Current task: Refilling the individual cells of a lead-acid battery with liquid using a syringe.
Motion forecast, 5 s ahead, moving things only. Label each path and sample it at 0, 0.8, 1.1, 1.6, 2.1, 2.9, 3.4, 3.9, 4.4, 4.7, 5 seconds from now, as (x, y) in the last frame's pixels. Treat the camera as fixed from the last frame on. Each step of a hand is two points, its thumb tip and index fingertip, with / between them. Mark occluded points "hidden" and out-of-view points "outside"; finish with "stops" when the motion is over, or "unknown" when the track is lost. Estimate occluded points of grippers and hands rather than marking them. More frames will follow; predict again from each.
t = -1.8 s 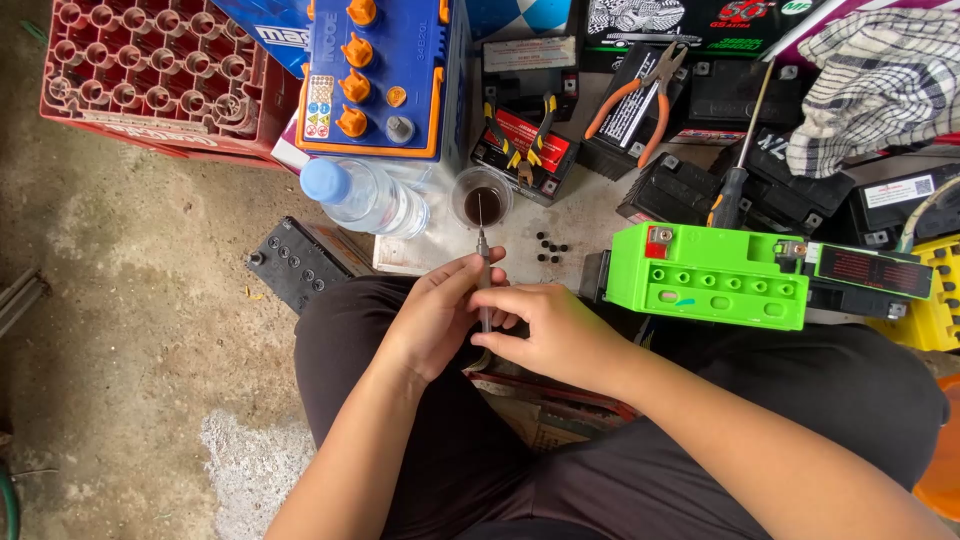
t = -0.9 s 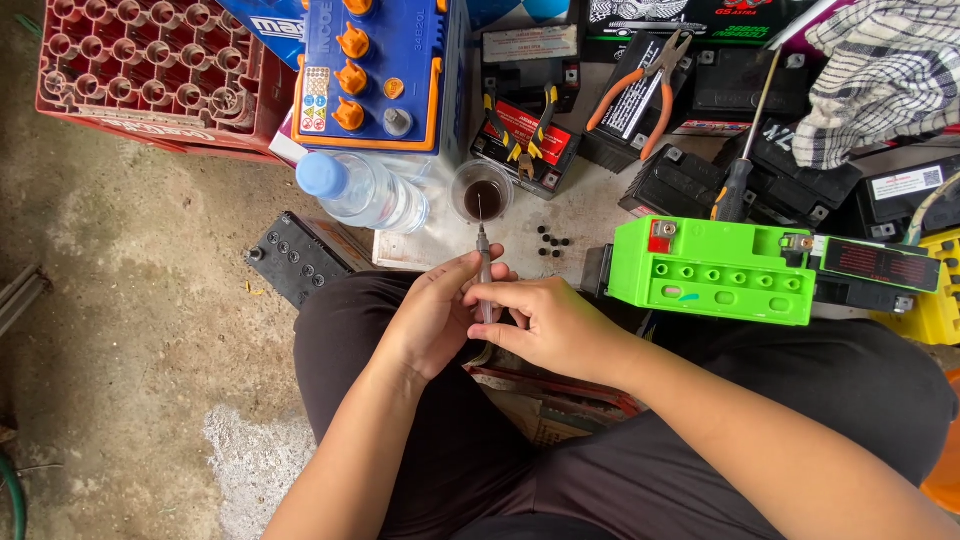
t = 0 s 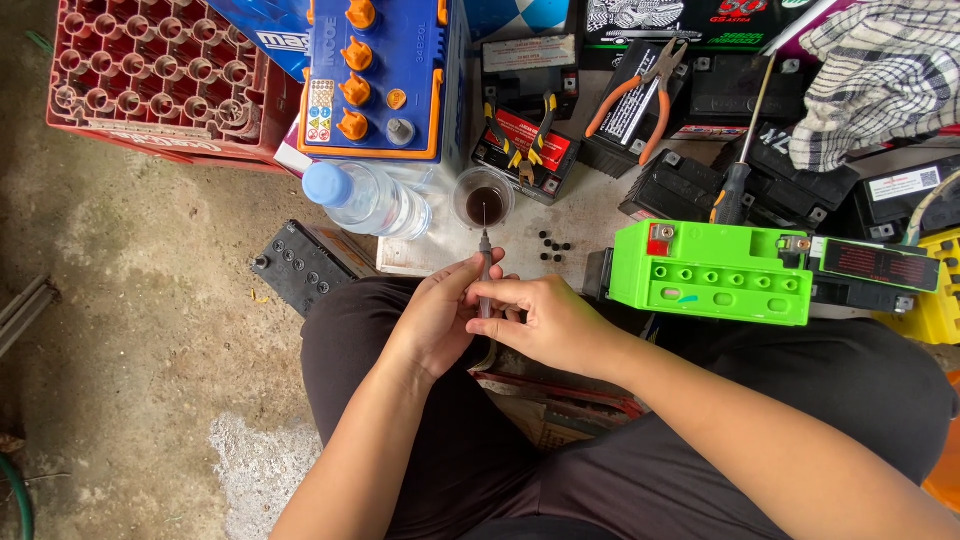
left hand: (481, 253)/(500, 250) (481, 250)/(501, 246) (495, 260)/(504, 247) (495, 266)/(511, 244) (477, 258)/(495, 241) (466, 231)/(487, 223) (477, 224)/(486, 225) (478, 226)/(489, 230) (481, 230)/(491, 235) (480, 229)/(491, 234) (475, 221)/(489, 223)
right hand: (475, 328)/(459, 288) (475, 330)/(461, 287) (488, 337)/(491, 325) (495, 305)/(492, 306) (482, 331)/(480, 308) (484, 337)/(472, 310) (483, 336)/(470, 305) (474, 346)/(462, 310) (480, 346)/(464, 306) (488, 346)/(462, 304) (500, 333)/(478, 303)

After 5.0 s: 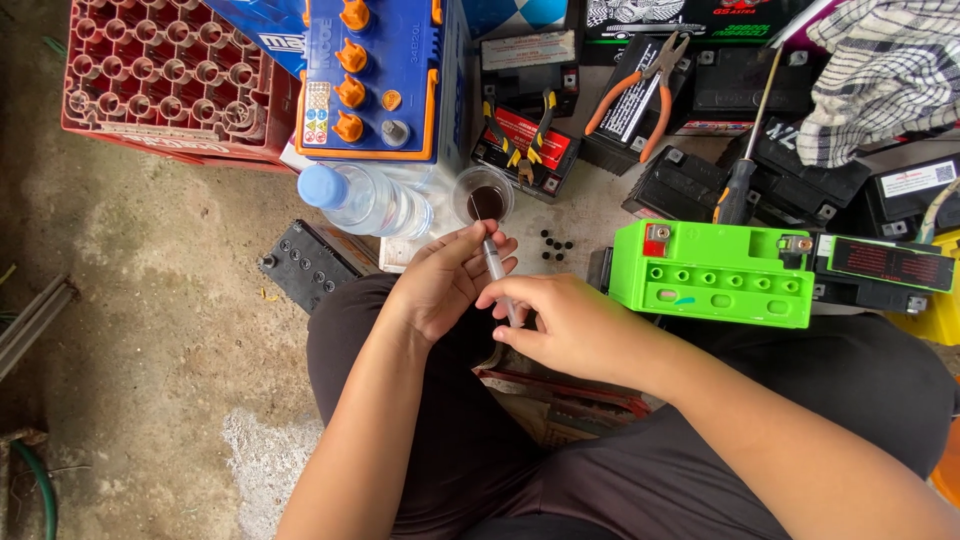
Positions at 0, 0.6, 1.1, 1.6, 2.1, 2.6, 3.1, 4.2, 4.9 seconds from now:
clear plastic syringe: (499, 279) (509, 267) (518, 267) (490, 280) (492, 264) (489, 262) (489, 260) (490, 268) (498, 234)
syringe needle: (477, 210) (476, 216) (479, 218) (472, 201) (488, 202) (485, 206) (486, 205) (472, 185) (479, 185)
left hand: (478, 223)/(492, 224) (482, 232)/(493, 217) (485, 222)/(493, 215) (477, 217)/(482, 218) (468, 218)/(483, 224) (474, 233)/(484, 233) (474, 226)/(490, 231) (479, 210)/(476, 213) (477, 211)/(479, 210)
right hand: (502, 336)/(480, 305) (514, 292)/(499, 266) (519, 281)/(514, 258) (492, 327)/(483, 259) (488, 319)/(478, 272) (473, 318)/(466, 276) (474, 313)/(470, 274) (486, 322)/(471, 282) (499, 297)/(478, 257)

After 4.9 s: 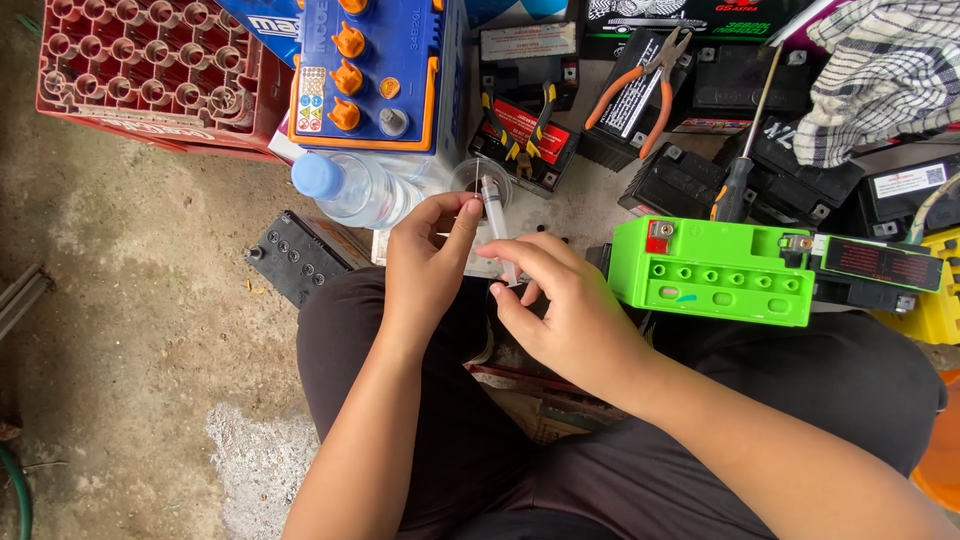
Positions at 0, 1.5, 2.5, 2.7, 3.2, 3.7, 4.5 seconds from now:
clear plastic syringe: (498, 228) (517, 200) (517, 263) (518, 263) (518, 262) (519, 261) (510, 252)
syringe needle: (477, 179) (465, 181) (476, 202) (479, 204) (477, 201) (473, 197) (467, 195)
left hand: (475, 205)/(477, 204) (469, 203)/(487, 200) (494, 227)/(494, 217) (493, 230)/(496, 222) (488, 226)/(504, 220) (482, 223)/(503, 218) (468, 206)/(491, 201)
right hand: (498, 292)/(478, 251) (523, 255)/(507, 228) (514, 284)/(519, 250) (515, 284)/(521, 249) (516, 281)/(529, 248) (513, 279)/(524, 248) (514, 280)/(515, 242)

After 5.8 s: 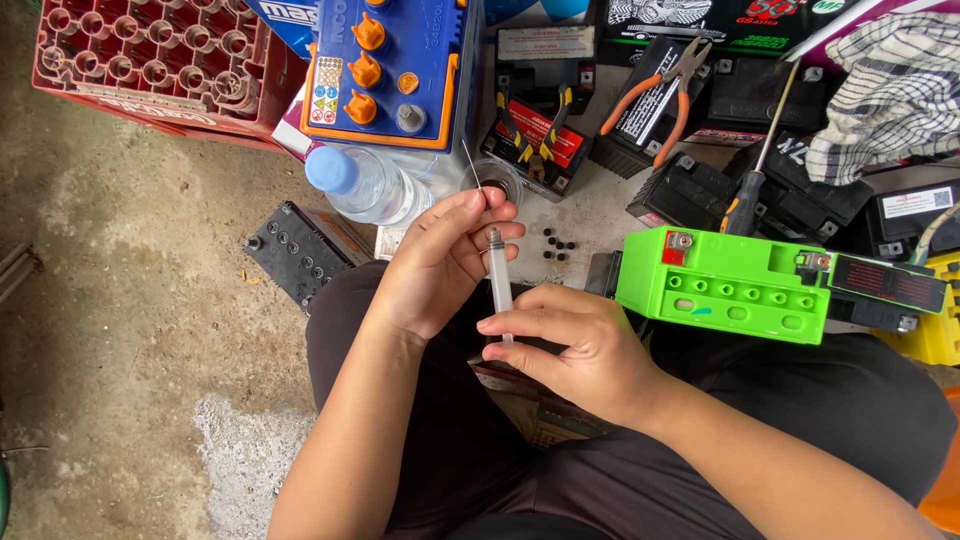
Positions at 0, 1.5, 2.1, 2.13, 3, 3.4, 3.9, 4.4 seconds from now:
clear plastic syringe: (499, 285) (507, 264) (518, 257) (518, 257) (525, 256) (518, 258) (516, 260) (525, 262)
syringe needle: (471, 165) (474, 173) (491, 176) (492, 174) (504, 170) (492, 176) (481, 179) (500, 179)
left hand: (472, 198)/(497, 196) (478, 208)/(503, 205) (454, 193)/(523, 194) (453, 194)/(525, 194) (490, 212)/(500, 180) (497, 208)/(509, 207) (497, 208)/(509, 207) (507, 214)/(520, 207)
right hand: (489, 352)/(485, 329) (507, 320)/(493, 308) (514, 305)/(506, 294) (515, 305)/(507, 294) (514, 300)/(513, 293) (513, 299)/(510, 295) (516, 302)/(509, 295) (518, 303)/(517, 301)

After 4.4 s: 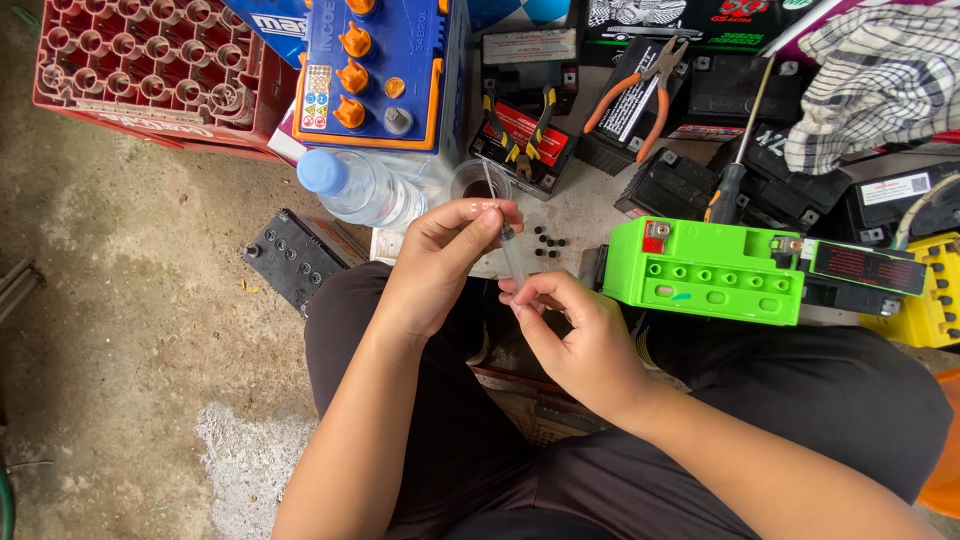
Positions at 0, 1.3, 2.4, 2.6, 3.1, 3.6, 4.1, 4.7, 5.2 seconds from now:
clear plastic syringe: (514, 261) (878, 274) (753, 231) (751, 243) (781, 251) (792, 247) (768, 259) (772, 247) (766, 246)
syringe needle: (489, 181) (755, 286) hidden hidden hidden hidden hidden hidden hidden
checkered cloth: (873, 85) (873, 85) (873, 85) (873, 85) (873, 85) outside outside (644, 46) (644, 46)
left hand: (496, 216)/(509, 209) (567, 263)/(587, 221) (469, 169)/(599, 177) (554, 191)/(620, 193) (795, 110)/(953, 22) (905, 22)/(953, 2) (535, 15)/outside (639, 128)/(669, 39) (719, 270)/(781, 171)
right hand: (509, 301)/(508, 299) outside/(908, 241) (748, 232)/(766, 206) (716, 258)/(740, 225) (750, 266)/(776, 235) (757, 275)/(796, 228) (730, 275)/(758, 242) (744, 262)/(747, 221) (752, 250)/(755, 224)

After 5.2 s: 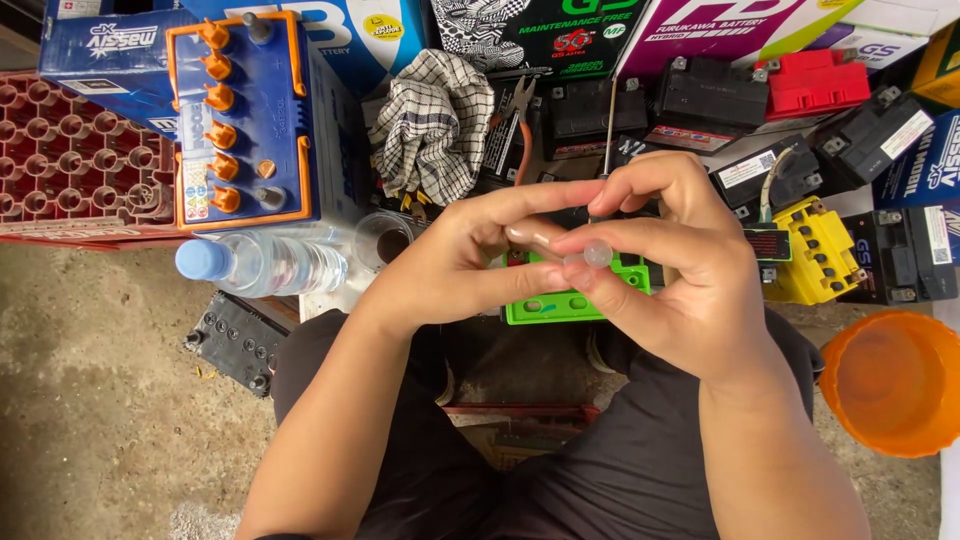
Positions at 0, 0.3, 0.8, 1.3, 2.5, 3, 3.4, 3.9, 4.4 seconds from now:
clear plastic syringe: (585, 261) (587, 246) (577, 252) (570, 246) (568, 255) (571, 246) (559, 241) (564, 248) (577, 233)
left hand: (561, 286)/(588, 196) (559, 272)/(592, 237) (561, 263)/(589, 243) (557, 244)/(569, 241) (556, 276)/(573, 241) (557, 272)/(567, 246) (552, 264)/(559, 251) (556, 270)/(554, 253) (558, 276)/(568, 249)
right hand: (570, 268)/(565, 246) (569, 266)/(564, 230) (568, 274)/(558, 238) (568, 249)/(570, 229) (554, 274)/(551, 245) (555, 256)/(564, 245) (549, 257)/(539, 233) (545, 267)/(547, 244) (560, 246)/(574, 228)

